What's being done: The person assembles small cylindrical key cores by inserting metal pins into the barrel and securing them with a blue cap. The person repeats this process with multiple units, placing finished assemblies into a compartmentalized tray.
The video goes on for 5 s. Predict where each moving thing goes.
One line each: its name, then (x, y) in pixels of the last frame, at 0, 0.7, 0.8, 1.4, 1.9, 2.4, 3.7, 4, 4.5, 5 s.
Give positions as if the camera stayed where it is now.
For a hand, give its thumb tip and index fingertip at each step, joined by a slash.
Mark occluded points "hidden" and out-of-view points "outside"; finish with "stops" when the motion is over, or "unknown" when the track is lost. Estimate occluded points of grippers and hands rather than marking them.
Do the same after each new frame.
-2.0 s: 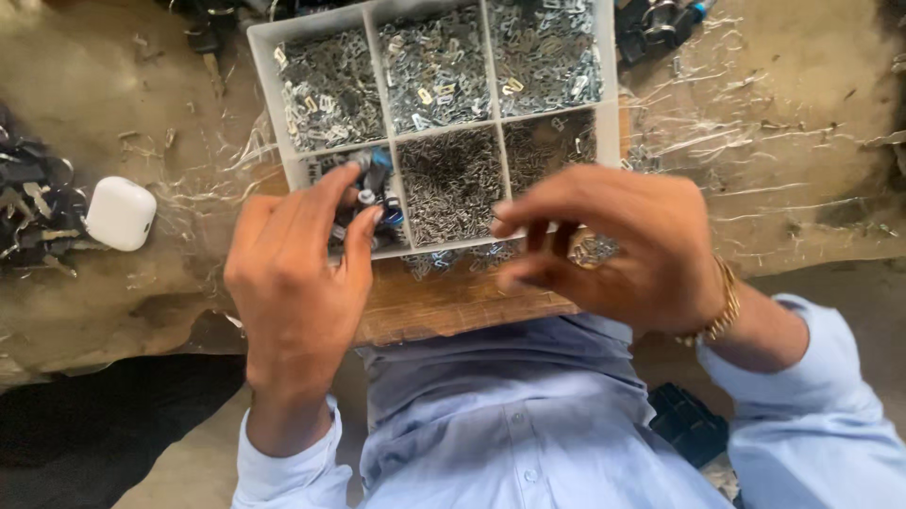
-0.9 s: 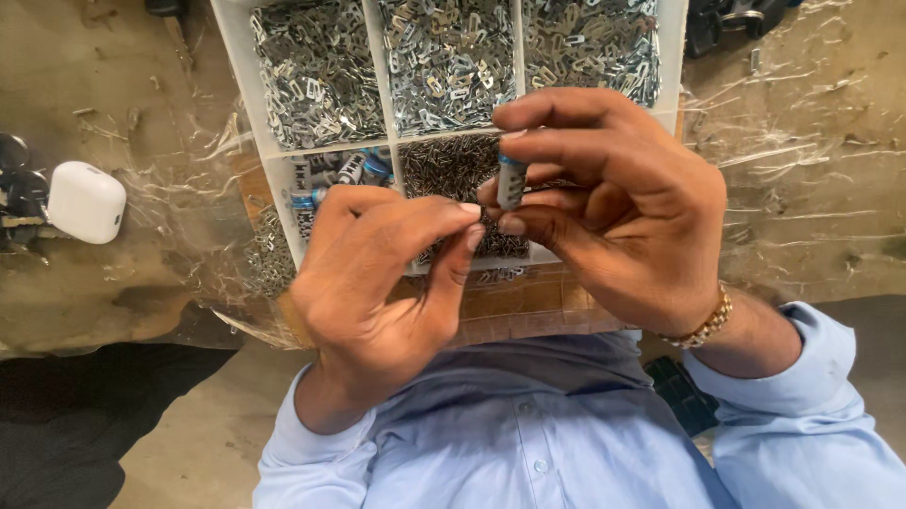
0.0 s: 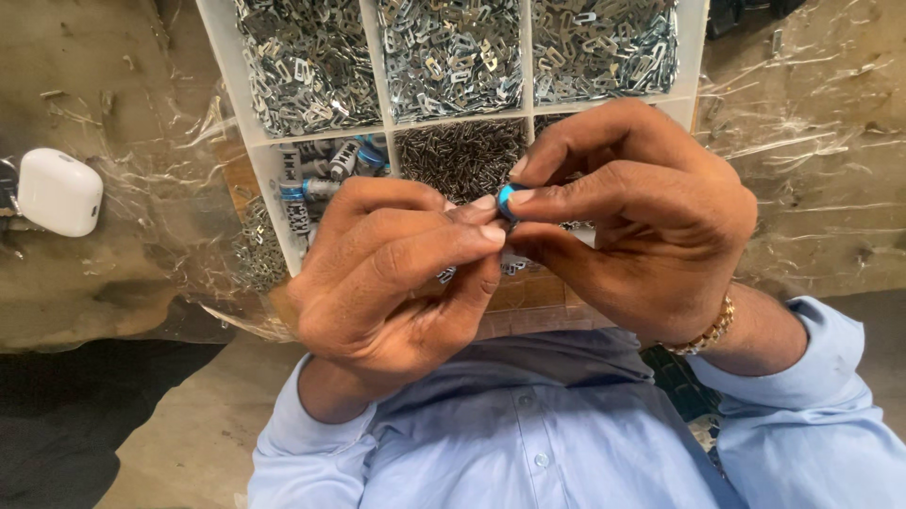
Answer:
grey key core with blue cap: (507, 208) (509, 206) (506, 208) (504, 212) (522, 180) (515, 190) (521, 210) (518, 213) stops
left hand: (496, 238)/(479, 228) (487, 226)/(460, 216) (490, 227)/(453, 218) (491, 222)/(469, 212) (491, 190)/(471, 171) (478, 205)/(465, 190) (508, 225)/(485, 212) (512, 226)/(485, 213) (507, 225)/(485, 210) (511, 230)/(481, 219)
right hand: (504, 233)/(523, 202) (506, 228)/(530, 200) (507, 230)/(527, 202) (503, 229)/(518, 207) (517, 203)/(542, 142) (516, 213)/(537, 158) (506, 232)/(538, 195) (503, 230)/(534, 201) (496, 233)/(542, 203) (500, 235)/(530, 212)

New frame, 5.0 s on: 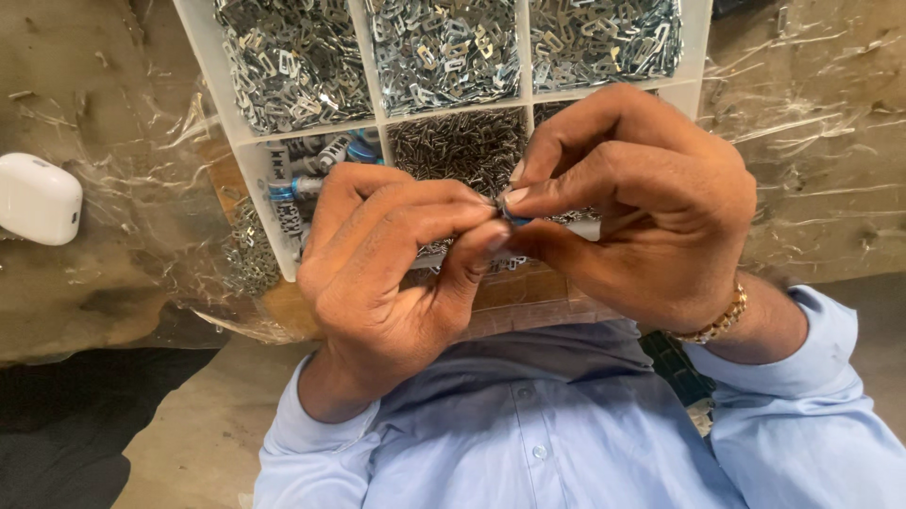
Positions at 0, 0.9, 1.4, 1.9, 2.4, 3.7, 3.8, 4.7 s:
grey key core with blue cap: (512, 211) (513, 195) (493, 212) (751, 343) (610, 353) (587, 369) (554, 366) (549, 365)
left hand: (509, 223)/(477, 212) (483, 214)/(457, 204) (446, 230)/(410, 224) (824, 147)/(771, 151) unknown
right hand: (497, 228)/(529, 203) (512, 206)/(533, 173) (492, 230)/(493, 188) (716, 360)/(767, 334) (601, 374)/(627, 348) (581, 396)/(601, 351) (554, 389)/(568, 347) (544, 389)/(558, 335)

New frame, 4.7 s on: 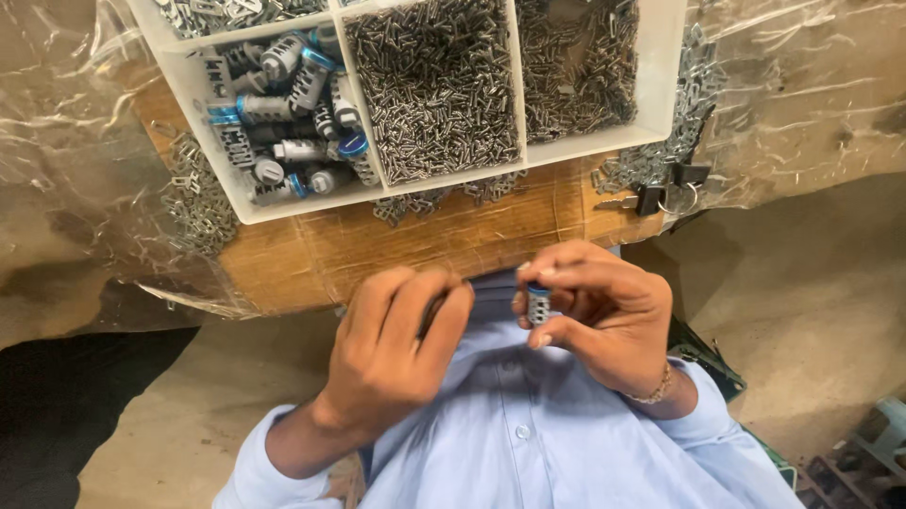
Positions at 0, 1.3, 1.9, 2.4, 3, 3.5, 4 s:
grey key core with blue cap: (538, 305) (523, 315) (516, 335) (529, 330) (538, 307) (543, 310) (513, 317)
left hand: (447, 294)/(449, 274) (346, 285)/(268, 241) (364, 289)/(283, 232) (358, 364)/(368, 330) (514, 334)/(548, 305) (480, 276)/(461, 238) (488, 337)/(499, 323)
right hand: (535, 331)/(546, 273) (526, 352)/(529, 304) (513, 355)/(513, 313) (530, 354)/(531, 306) (538, 338)/(540, 288) (538, 340)/(535, 289) (511, 345)/(511, 298)

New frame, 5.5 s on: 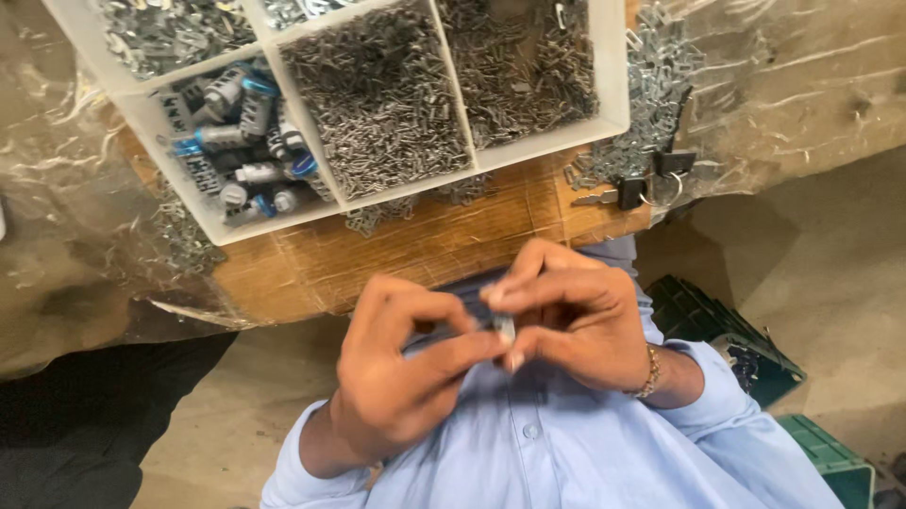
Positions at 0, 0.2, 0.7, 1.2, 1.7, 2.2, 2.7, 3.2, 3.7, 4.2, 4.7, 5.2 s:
grey key core with blue cap: (504, 328) (485, 358) (509, 311) (491, 325) (744, 255) (489, 320) hidden hidden hidden hidden hidden hidden
grey key core with blue cap: hidden hidden hidden hidden hidden hidden hidden outside (421, 65) (422, 92) (424, 121) (424, 119)
black-headed keys on a ring: (650, 181) (650, 181) (650, 181) (650, 181) (653, 198) (424, 325) hidden hidden hidden hidden hidden hidden
left hand: (467, 362)/(478, 346) (472, 374)/(455, 353) (424, 304)/(428, 293) (473, 360)/(489, 340) (626, 226)/(645, 196) (443, 351)/(410, 347) (207, 130)/(122, 89) (379, 149)/(342, 125) (378, 134)/(360, 110) (396, 138)/(368, 125) (393, 131)/(354, 115) (402, 141)/(363, 133)
right hand: (508, 353)/(498, 307) (504, 384)/(485, 341) (514, 334)/(508, 286) (497, 350)/(489, 309) (740, 269)/(730, 241) (502, 327)/(495, 309) (485, 287)/(474, 199) (398, 49)/outside (441, 79)/(410, 15) (438, 118)/(431, 46) (435, 145)/(444, 92) (424, 141)/(444, 93)

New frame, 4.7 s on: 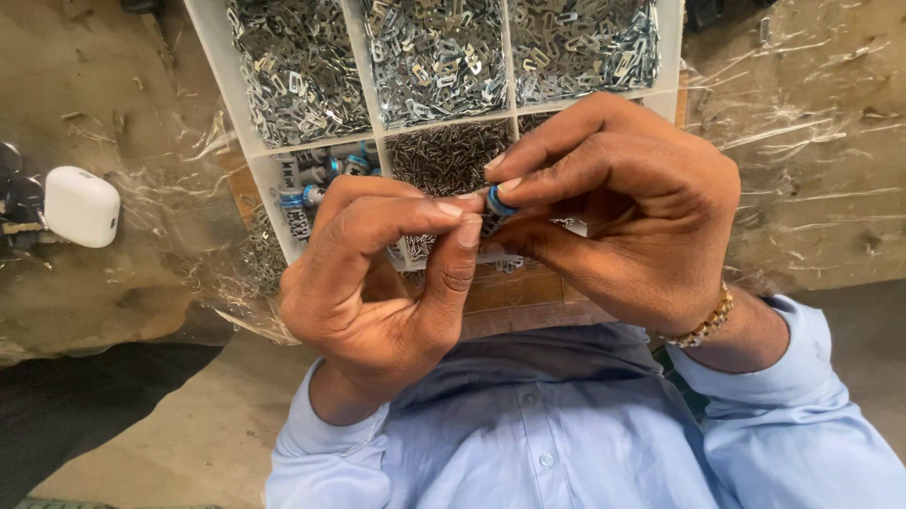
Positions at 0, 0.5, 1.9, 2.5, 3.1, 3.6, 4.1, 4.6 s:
grey key core with blue cap: (495, 209) (497, 210) (486, 208) (489, 211) (508, 165) (495, 205) (506, 172) (489, 202)
left hand: (470, 216)/(444, 205) (474, 223)/(446, 216) (463, 225)/(437, 221) (456, 225)/(416, 217) (460, 192)/(453, 175) (471, 218)/(433, 217) (464, 195)/(452, 177) (472, 221)/(427, 207)
right hand: (500, 227)/(518, 192) (492, 224)/(519, 195) (490, 221)/(502, 192) (491, 218)/(508, 188) (509, 187)/(514, 128) (492, 220)/(514, 183) (505, 196)/(526, 142) (494, 221)/(500, 187)

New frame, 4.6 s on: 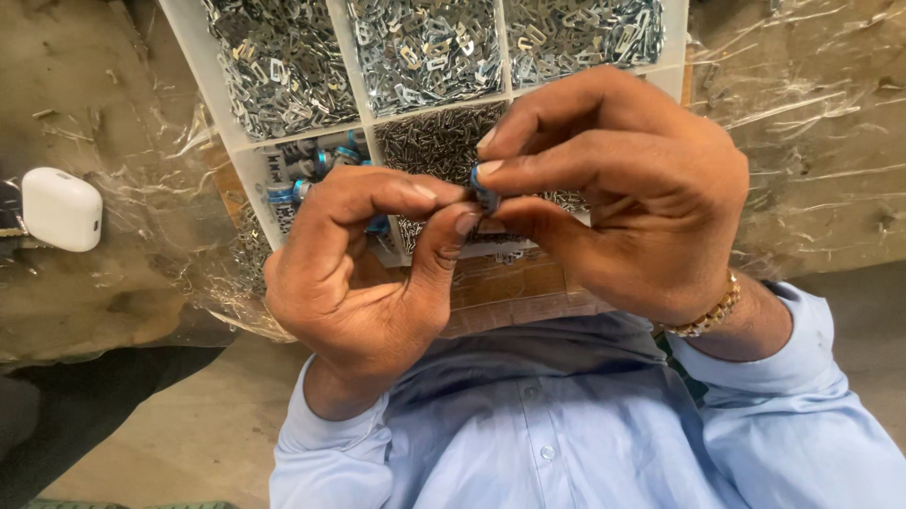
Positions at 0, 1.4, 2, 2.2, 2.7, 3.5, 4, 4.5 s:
grey key core with blue cap: (484, 191) (485, 194) (497, 182) (498, 185) (503, 153) (480, 176) (661, 346) (622, 317)
left hand: (467, 212)/(419, 198) (486, 199)/(458, 191) (476, 194)/(460, 181) (471, 202)/(446, 191) (471, 183)/(444, 177) (405, 213)/(364, 219) outside unknown
right hand: (490, 210)/(496, 174) (493, 205)/(508, 174) (495, 195)/(525, 159) (495, 198)/(523, 170) (505, 172)/(522, 114) (499, 224)/(488, 164) (647, 365)/(681, 338) (620, 340)/(644, 314)

